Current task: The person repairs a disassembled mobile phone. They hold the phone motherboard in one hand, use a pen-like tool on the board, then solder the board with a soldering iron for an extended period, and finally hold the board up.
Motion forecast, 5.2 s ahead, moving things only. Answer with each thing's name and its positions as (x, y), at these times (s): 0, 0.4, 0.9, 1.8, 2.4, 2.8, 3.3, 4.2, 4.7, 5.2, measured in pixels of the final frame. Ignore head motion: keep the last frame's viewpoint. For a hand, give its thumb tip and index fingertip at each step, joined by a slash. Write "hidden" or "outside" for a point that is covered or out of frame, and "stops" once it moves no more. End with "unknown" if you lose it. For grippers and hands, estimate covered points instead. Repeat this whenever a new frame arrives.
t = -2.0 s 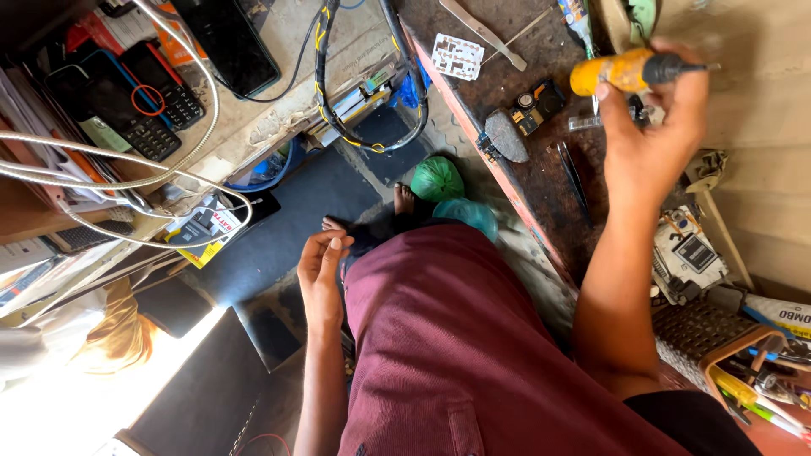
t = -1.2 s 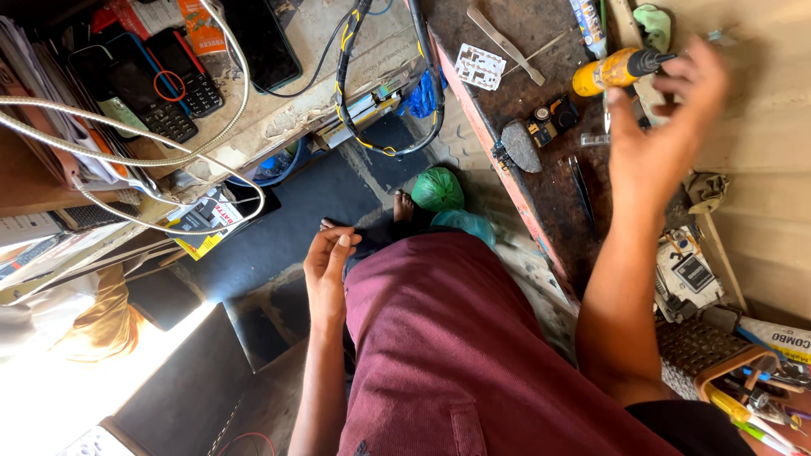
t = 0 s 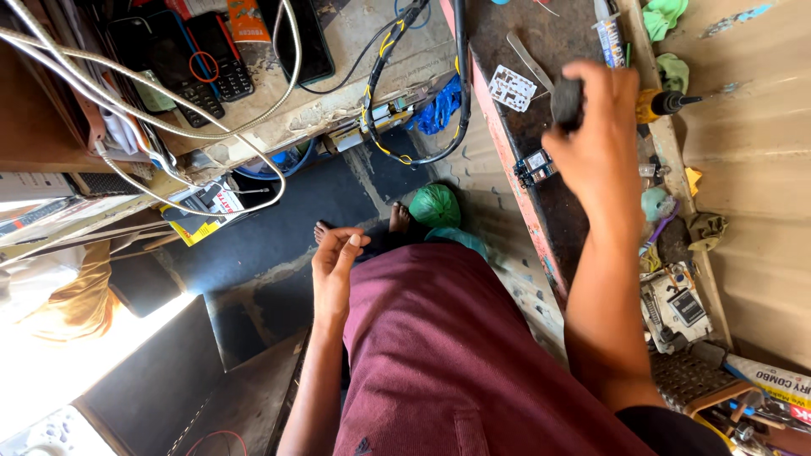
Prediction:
flat grey stone: (566, 103) (575, 35) (587, 43) stops
blue phone motherboard: (542, 165) (542, 165) (542, 165) (590, 144) (512, 198) (502, 206) (477, 195) (490, 207) (505, 210) (509, 212)
black tweezers: (614, 222) (614, 222) (614, 222) (614, 222) (614, 222) (614, 222) (591, 237) (583, 257) (566, 224) (562, 223)
left hand: (354, 237)/(360, 231) (360, 244)/(366, 238) (371, 233)/(378, 228) (394, 224)/(398, 219) (501, 241)/(495, 184) (498, 232)/(510, 185) (481, 216)/(481, 174) (490, 227)/(476, 179) (490, 230)/(488, 180) (492, 234)/(492, 183)
right hand: (555, 132)/(568, 75) (572, 62)/outside (599, 153)/(601, 106) (580, 169)/(588, 132) (511, 228)/(514, 185) (494, 234)/(500, 192) (610, 216)/(625, 198) (575, 246)/(585, 230) (567, 220)/(587, 209) (561, 217)/(580, 207)

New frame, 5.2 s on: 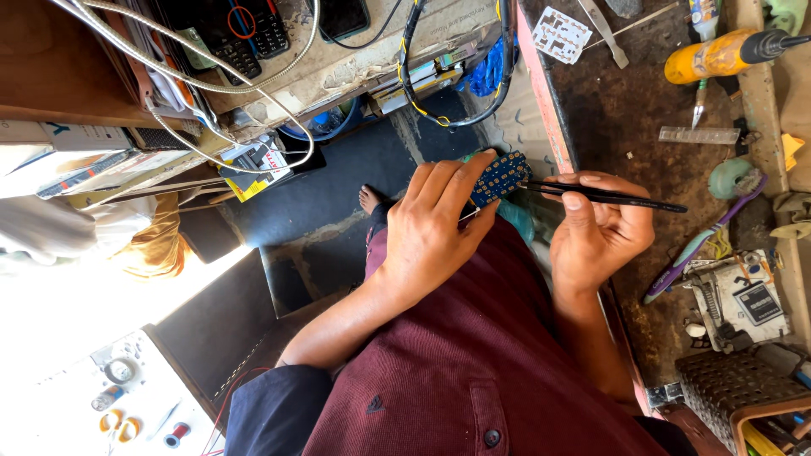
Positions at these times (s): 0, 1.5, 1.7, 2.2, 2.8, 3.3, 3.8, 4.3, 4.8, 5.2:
blue phone motherboard: (494, 182) (494, 182) (496, 180) (471, 196) (474, 203) (479, 210) stops
black tweezers: (604, 195) (619, 167) (630, 161) (657, 186) (556, 223) (578, 222) (592, 210) stops
left hand: (491, 203)/(489, 150) (494, 202)/(493, 149) (495, 202)/(494, 148) (471, 200)/(498, 167) (457, 196)/(500, 183) (459, 204)/(501, 185) (458, 204)/(503, 188) (450, 202)/(499, 193) (455, 214)/(502, 201) (457, 207)/(500, 197)
right hand: (570, 189)/(594, 180) (590, 164)/(607, 155) (600, 159)/(617, 149) (610, 185)/(617, 178) (517, 189)/(528, 179) (526, 193)/(539, 186) (534, 187)/(549, 179) stops

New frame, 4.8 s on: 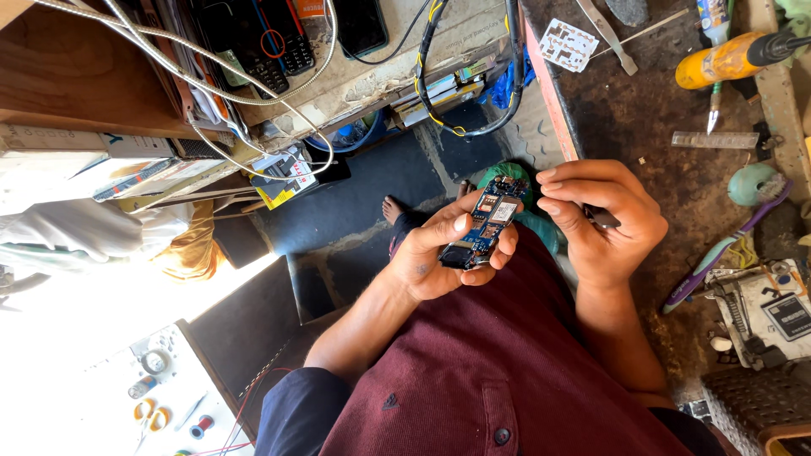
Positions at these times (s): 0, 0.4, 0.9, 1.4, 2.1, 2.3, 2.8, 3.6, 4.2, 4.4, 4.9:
blue phone motherboard: (484, 223) (487, 219) (489, 213) (488, 216) (468, 216) (454, 221) (344, 259) (295, 236) (300, 242) stops
black tweezers: (599, 215) (601, 213) (577, 230) (560, 241) (627, 150) stops
left hand: (460, 217)/(509, 206) (463, 211)/(507, 202) (463, 201)/(508, 193) (461, 202)/(506, 197) (438, 203)/(484, 197) (419, 212)/(468, 208) (297, 254)/(366, 236) (240, 230)/(316, 210) (247, 241)/(321, 207) (242, 241)/(321, 206) (242, 244)/(329, 207)
right hand: (538, 196)/(557, 186) (539, 193)/(559, 185) (523, 206)/(538, 195) (516, 221)/(526, 203) (627, 171)/(636, 146) (632, 169)/(642, 145) (482, 140)/(485, 132) (331, 181)/(330, 158) (334, 190)/(335, 169) stops

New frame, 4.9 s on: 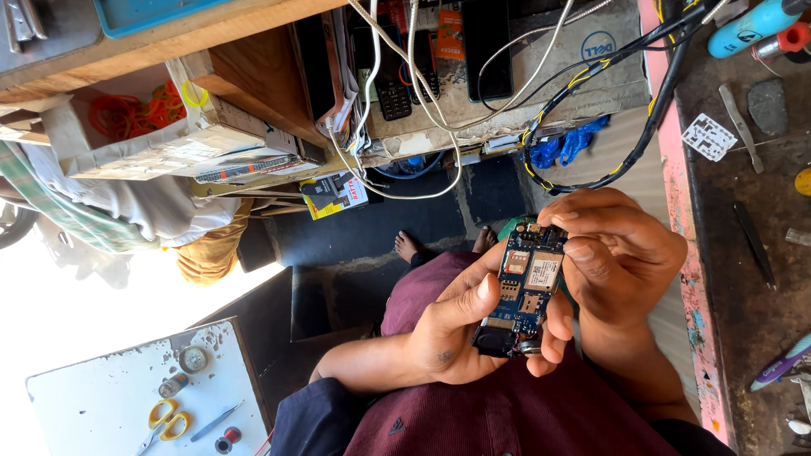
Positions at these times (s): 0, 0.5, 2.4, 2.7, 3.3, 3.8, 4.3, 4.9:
blue phone motherboard: (522, 289) (523, 288) (541, 367) (541, 346) (542, 315) (511, 277) (496, 264) (477, 249)
left hand: (480, 277)/(541, 252) (483, 276)/(543, 255) (491, 380)/(559, 357) (539, 413)/(575, 406) (502, 317)/(564, 309) (469, 274)/(531, 264) (400, 247)/(442, 230) (434, 247)/(498, 241)
right hand: (577, 246)/(573, 222) (574, 241)/(569, 222) (582, 330)/(575, 299) (657, 407)/(632, 396) (596, 266)/(577, 242) (589, 190)/(568, 170) (523, 149)/(506, 99) (524, 162)/(506, 142)

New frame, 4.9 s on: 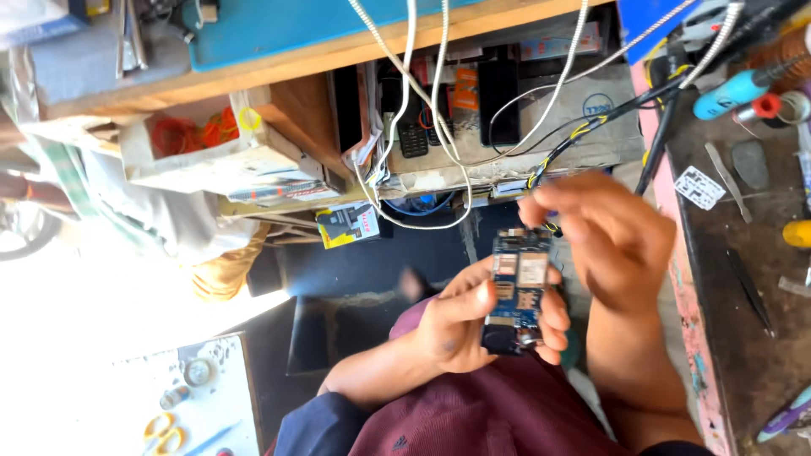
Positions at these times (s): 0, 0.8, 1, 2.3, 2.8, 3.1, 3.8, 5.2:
blue phone motherboard: (517, 291) (554, 313) (556, 316) (509, 311) (476, 270) (487, 274) (498, 273) (478, 239)
black tweezers: (749, 290) (749, 290) (749, 290) (749, 290) (762, 293) outside outside hidden
left hand: (479, 286)/(536, 285) (516, 306)/(578, 313) (518, 308)/(583, 312) (475, 313)/(537, 303) (456, 258)/(491, 251) (466, 259)/(498, 253) (476, 259)/(508, 252) (457, 228)/(483, 222)
right hand: (565, 215)/(548, 197) (608, 256)/(587, 241) (615, 258)/(593, 244) (594, 265)/(591, 241) (767, 323)/(784, 303) (802, 306)/outside outside (572, 188)/(575, 170)

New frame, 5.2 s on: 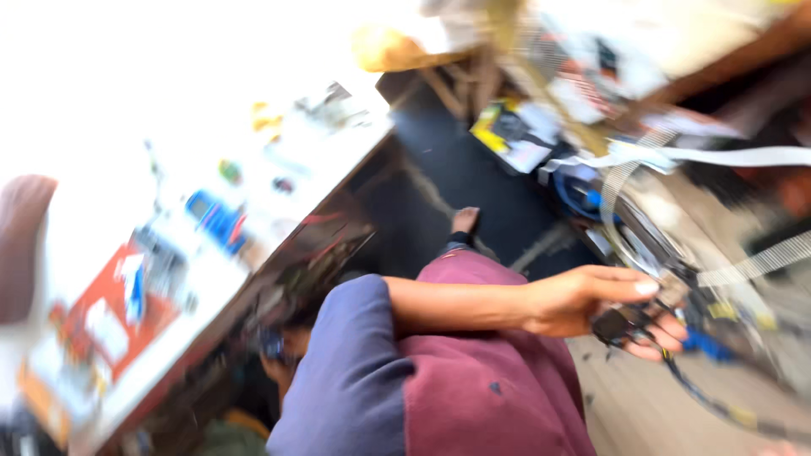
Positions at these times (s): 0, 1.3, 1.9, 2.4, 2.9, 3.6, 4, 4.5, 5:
blue phone motherboard: (641, 308) (409, 161) (406, 161) (406, 162) (404, 164) (388, 172) (452, 198) (527, 277) (580, 336)
black tweezers: hidden (258, 78) (244, 78) (246, 78) (259, 80) (421, 92) (518, 166) (635, 300) (711, 398)
left hand: (642, 281)/(665, 305) (390, 156)/(429, 143) (386, 154)/(425, 142) (386, 156)/(424, 144) (385, 159)/(424, 146) (361, 168)/(418, 157) (419, 188)/(486, 188) (498, 265)/(561, 269) (554, 323)/(610, 330)
right hand: (742, 366)/(772, 363) (308, 71)/(309, 54) (293, 68)/(293, 51) (294, 69)/(295, 52) (306, 71)/(308, 55) (464, 114)/(480, 92) (527, 180)/(560, 163) (613, 289)/(657, 276) (665, 361)/(709, 358)

